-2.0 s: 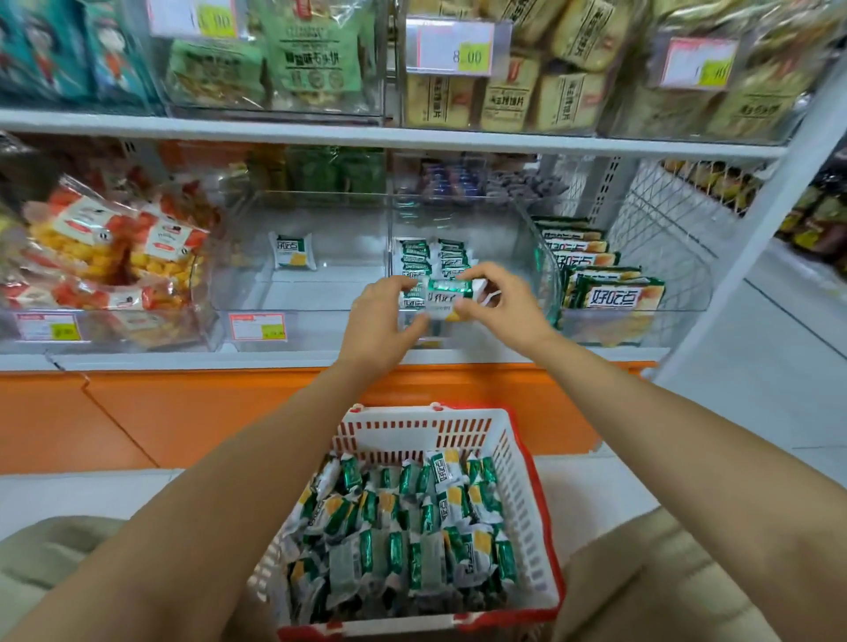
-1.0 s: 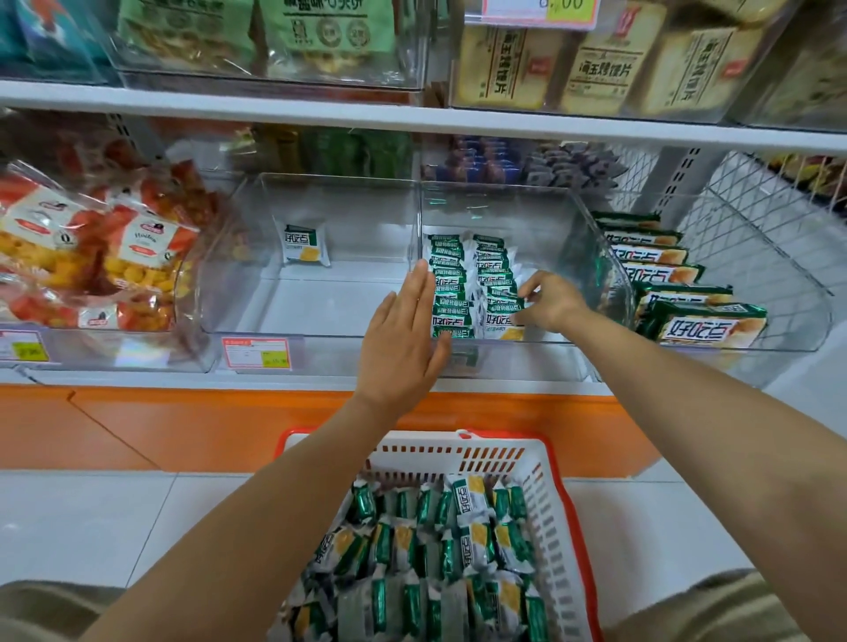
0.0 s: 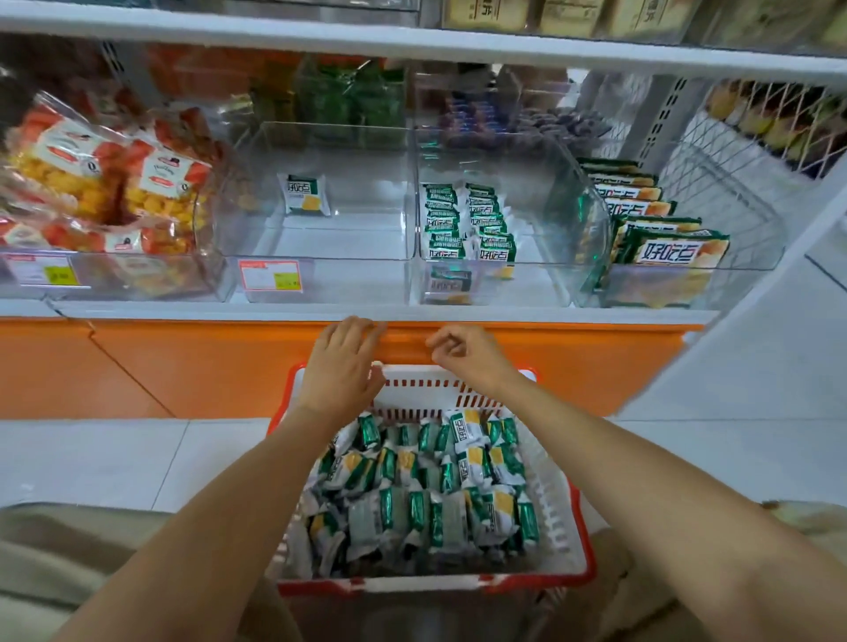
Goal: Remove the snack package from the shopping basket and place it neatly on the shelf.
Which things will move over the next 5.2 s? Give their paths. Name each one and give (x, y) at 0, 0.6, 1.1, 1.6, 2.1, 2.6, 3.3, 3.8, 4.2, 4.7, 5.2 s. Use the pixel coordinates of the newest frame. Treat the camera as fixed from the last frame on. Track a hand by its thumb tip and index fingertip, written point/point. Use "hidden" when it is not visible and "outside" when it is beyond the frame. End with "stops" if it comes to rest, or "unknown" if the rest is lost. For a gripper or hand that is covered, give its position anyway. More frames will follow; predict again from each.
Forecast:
small green and white snack packet: hidden (406, 435) (412, 436) (460, 337) (521, 212) (498, 251) (495, 260) stops
left hand: (377, 369)/(377, 327) (351, 399)/(341, 358) (357, 390)/(347, 352) (380, 339)/(391, 299) (435, 272)/(432, 226) (443, 256)/(433, 222) (443, 259)/(430, 219) (419, 308)/(419, 274) (383, 369)/(382, 337) (376, 391)/(363, 353) (380, 394)/(363, 353)
right hand: (436, 356)/(429, 350) (401, 453)/(405, 431) (413, 430)/(421, 404) (464, 344)/(470, 325) (527, 213)/(537, 198) (510, 263)/(515, 246) (506, 251)/(512, 240) (480, 260)/(472, 259) (441, 371)/(431, 370) (454, 424)/(460, 407) (460, 433)/(468, 415)

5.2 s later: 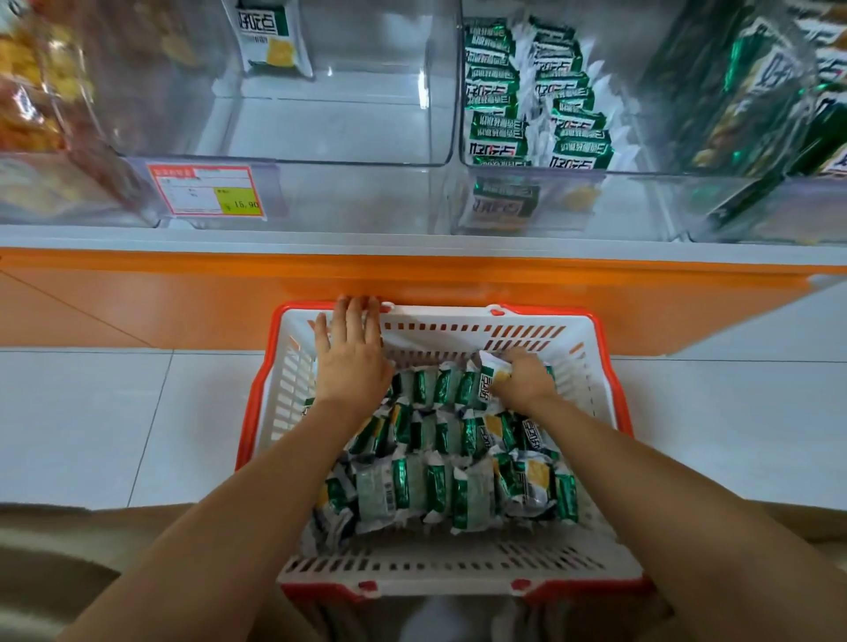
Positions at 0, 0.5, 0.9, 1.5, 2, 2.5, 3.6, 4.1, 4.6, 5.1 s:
small green and white snack packet: (492, 375) (498, 333) (568, 291) (609, 155) (576, 201) hidden (577, 185) stops
small green and white snack packet: hidden hidden hidden (509, 403) (509, 403) (509, 403) (495, 406) (520, 338) (708, 124) (644, 117)
left hand: (392, 346)/(369, 291) (475, 343)/(460, 320) (535, 290)/(520, 291) (514, 176)/(508, 104) (500, 189)/(493, 110) (427, 262)/(444, 186) (409, 355)/(398, 296) (507, 335)/(489, 336) (539, 194)/(535, 133) (545, 235)/(527, 169)
right hand: (489, 385)/(499, 362) (494, 340)/(522, 296) (577, 287)/(585, 242) (634, 148)/(646, 124) (617, 164)/(611, 161) (552, 182)/(546, 196) (502, 396)/(509, 374) (528, 344)/(537, 311) (738, 121)/(747, 86) (675, 115)/(677, 89)

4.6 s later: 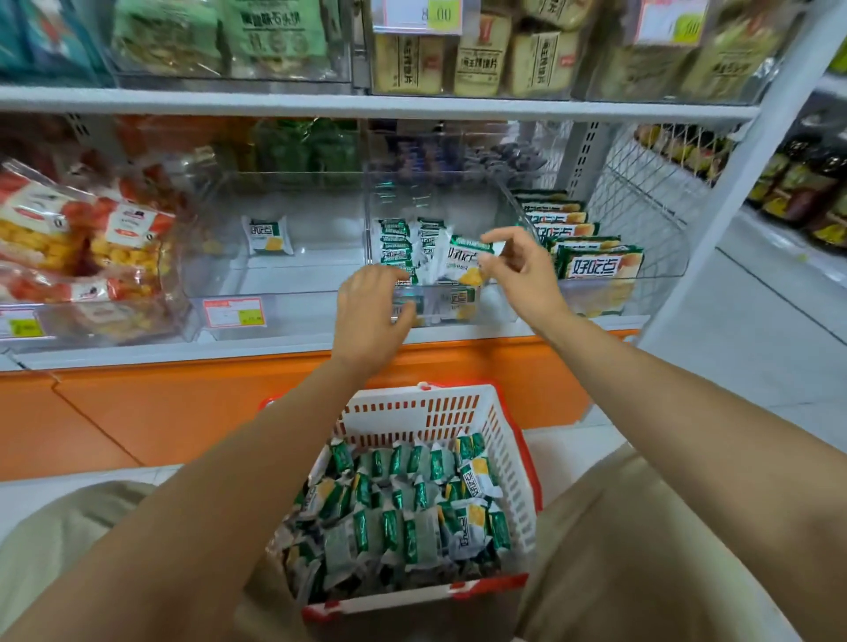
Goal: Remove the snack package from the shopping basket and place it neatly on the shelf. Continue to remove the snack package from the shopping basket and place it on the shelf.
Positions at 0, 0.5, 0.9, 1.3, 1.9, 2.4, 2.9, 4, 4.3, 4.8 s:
small green and white snack packet: (466, 259) (461, 259) (458, 280) (463, 281) (460, 298) (459, 298) (456, 305) stops
left hand: (408, 295)/(403, 269) (427, 319)/(415, 288) (439, 313)/(431, 276) (459, 304)/(451, 276) (464, 288)/(455, 290) (465, 275)/(454, 289) (441, 286)/(437, 279) (354, 430)/(340, 391) (351, 428)/(341, 391) (355, 414)/(345, 379)
right hand: (483, 258)/(482, 245) (478, 257)/(475, 247) (474, 282)/(466, 275) (473, 276)/(461, 281) (472, 276)/(473, 282) (461, 290)/(465, 294) (462, 261)/(457, 256) (390, 440)/(393, 441) (394, 455)/(398, 455) (412, 435)/(415, 438)

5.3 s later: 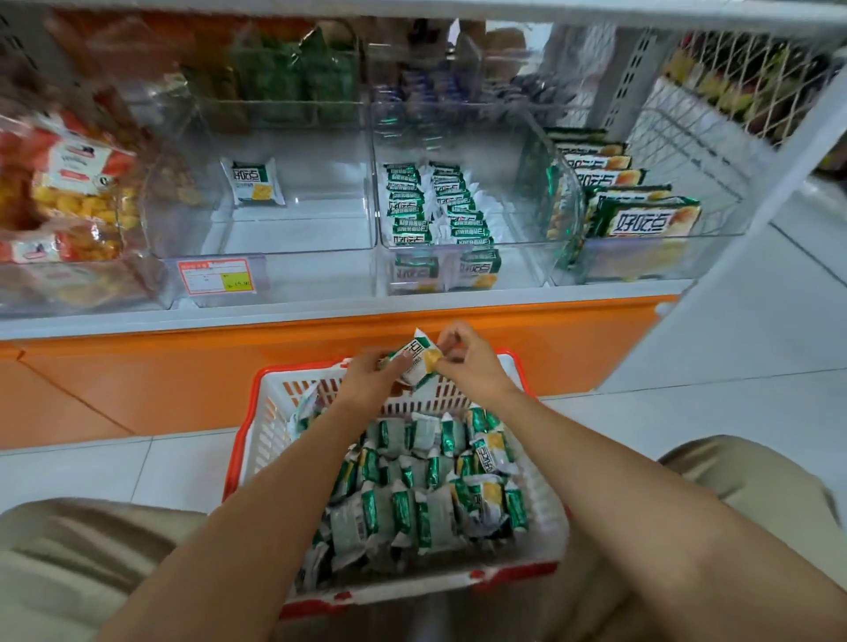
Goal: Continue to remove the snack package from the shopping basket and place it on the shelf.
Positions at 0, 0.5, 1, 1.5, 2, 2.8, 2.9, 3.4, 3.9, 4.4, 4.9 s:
small green and white snack packet: (416, 359) (463, 261) (491, 167) (498, 149) (488, 164) (484, 177) (485, 175) (482, 178) (488, 180) stops
left hand: (411, 351)/(406, 357) (462, 259)/(453, 236) (486, 172)/(478, 156) (497, 152)/(492, 136) (488, 168)/(484, 156) (477, 166)/(476, 162) (478, 169)/(475, 161) (476, 171)/(472, 164) (498, 165)/(499, 163) (516, 260)/(514, 260) (490, 430)/(490, 417)
right hand: (430, 364)/(438, 348) (482, 250)/(480, 230) (546, 164)/(546, 145) (539, 161)/(539, 135) (550, 154)/(541, 133) (548, 160)/(534, 154) (547, 161)/(534, 155) (546, 161)/(532, 160) (557, 164)/(546, 154) (554, 300)/(539, 303) (524, 396)/(519, 368)

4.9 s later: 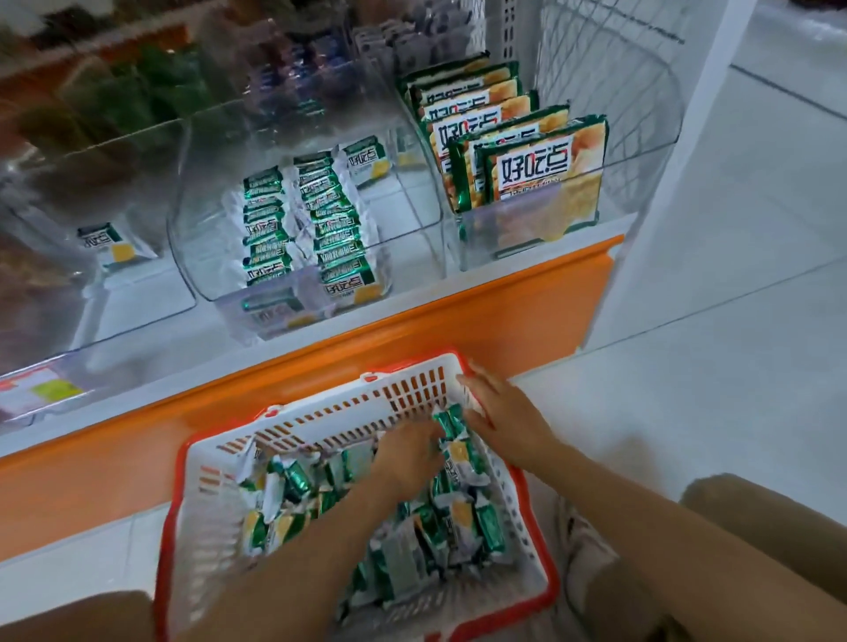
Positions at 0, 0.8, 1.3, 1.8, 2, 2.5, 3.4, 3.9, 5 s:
small green and white snack packet: (463, 459) (415, 395) (356, 268) (345, 139) (361, 134) (365, 153) (369, 159) stops
left hand: (440, 447)/(442, 430) (420, 412)/(412, 389) (363, 271)/(357, 242) (345, 142)/(331, 121) (363, 143)/(350, 120) (368, 163)/(360, 141) (369, 161)/(350, 155) (351, 143)/(357, 145) (422, 420)/(429, 414)
right hand: (464, 404)/(457, 370) (421, 405)/(411, 380) (390, 275)/(408, 259) (392, 154)/(387, 111) (391, 150)/(388, 101) (394, 148)/(389, 110) (394, 150)/(389, 108) (403, 156)/(385, 130) (455, 389)/(449, 355)

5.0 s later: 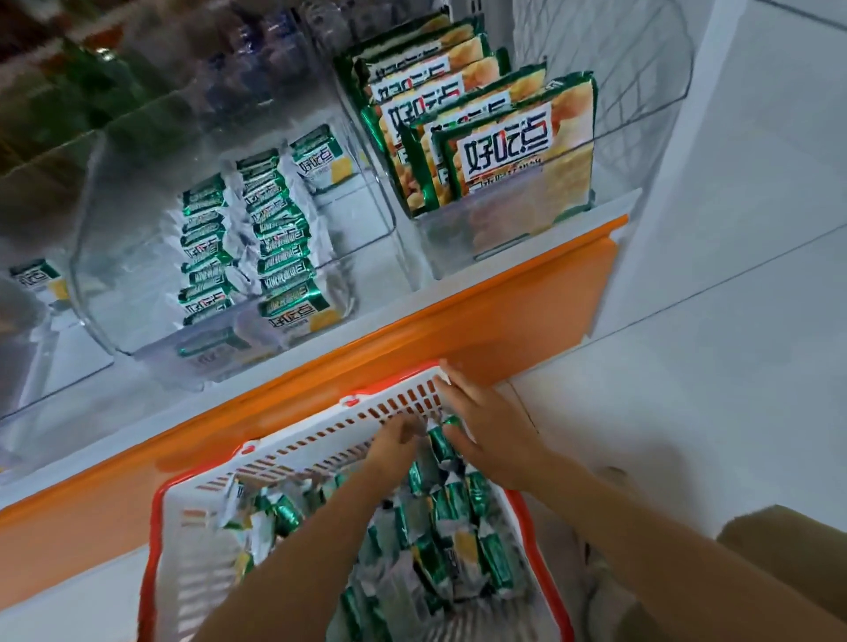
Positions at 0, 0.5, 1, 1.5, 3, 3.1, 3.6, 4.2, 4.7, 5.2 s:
small green and white snack packet: (438, 443) (434, 444) (394, 409) (323, 249) (320, 163) (320, 164) (325, 170) stops
left hand: (416, 438)/(423, 431) (426, 427)/(416, 438) (375, 377)/(380, 395) (304, 296)/(292, 262) (322, 177)/(289, 162) (323, 177)/(297, 162) (290, 160)/(284, 146) (383, 391)/(380, 401) (419, 487)/(423, 478) (427, 462)/(422, 476)
right hand: (443, 413)/(435, 370) (439, 422)/(432, 374) (402, 403)/(390, 362) (329, 284)/(340, 232) (339, 178)/(338, 119) (340, 179)/(338, 120) (338, 193)/(319, 147) (429, 409)/(420, 385) (439, 428)/(430, 394) (437, 430)/(432, 396)

